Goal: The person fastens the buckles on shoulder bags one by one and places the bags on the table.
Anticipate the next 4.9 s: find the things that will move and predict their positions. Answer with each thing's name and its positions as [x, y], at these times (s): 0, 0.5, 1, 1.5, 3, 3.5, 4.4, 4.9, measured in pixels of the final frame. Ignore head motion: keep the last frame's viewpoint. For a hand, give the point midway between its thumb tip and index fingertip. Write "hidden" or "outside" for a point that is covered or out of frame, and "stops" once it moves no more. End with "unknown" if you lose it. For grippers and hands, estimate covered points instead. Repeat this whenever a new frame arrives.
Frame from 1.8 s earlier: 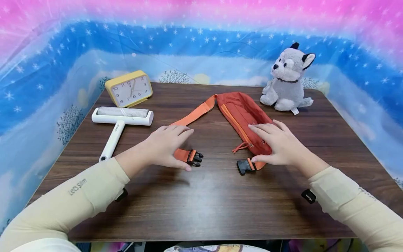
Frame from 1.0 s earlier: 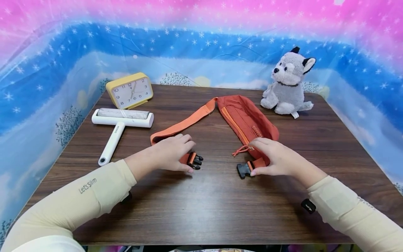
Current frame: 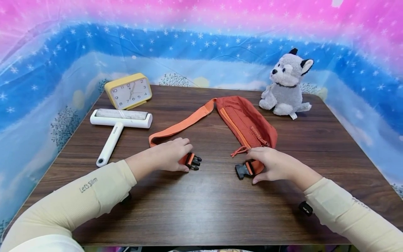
left hand: [187, 160] [187, 161] [187, 162] [188, 162] [191, 157] [192, 157] [197, 158] [200, 158]
right hand: [242, 168] [242, 170] [242, 169] [242, 169] [238, 163] [238, 162] [235, 160] [234, 159]

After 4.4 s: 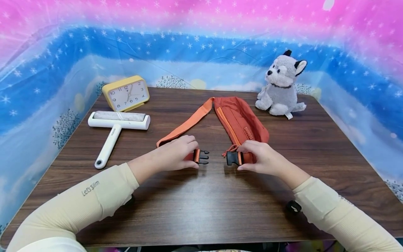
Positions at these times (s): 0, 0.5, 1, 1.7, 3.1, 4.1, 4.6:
left hand: [195, 158] [198, 158] [201, 157] [202, 157] [205, 156] stops
right hand: [233, 159] [232, 159] [230, 158] [227, 157] [225, 157] stops

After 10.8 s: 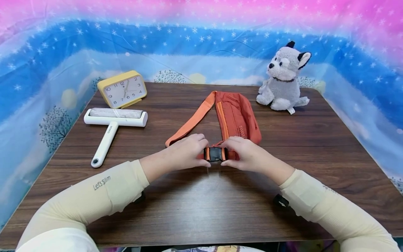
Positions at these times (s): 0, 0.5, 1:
left hand: [204, 157] [202, 162] [203, 165]
right hand: [217, 155] [214, 160] [215, 166]

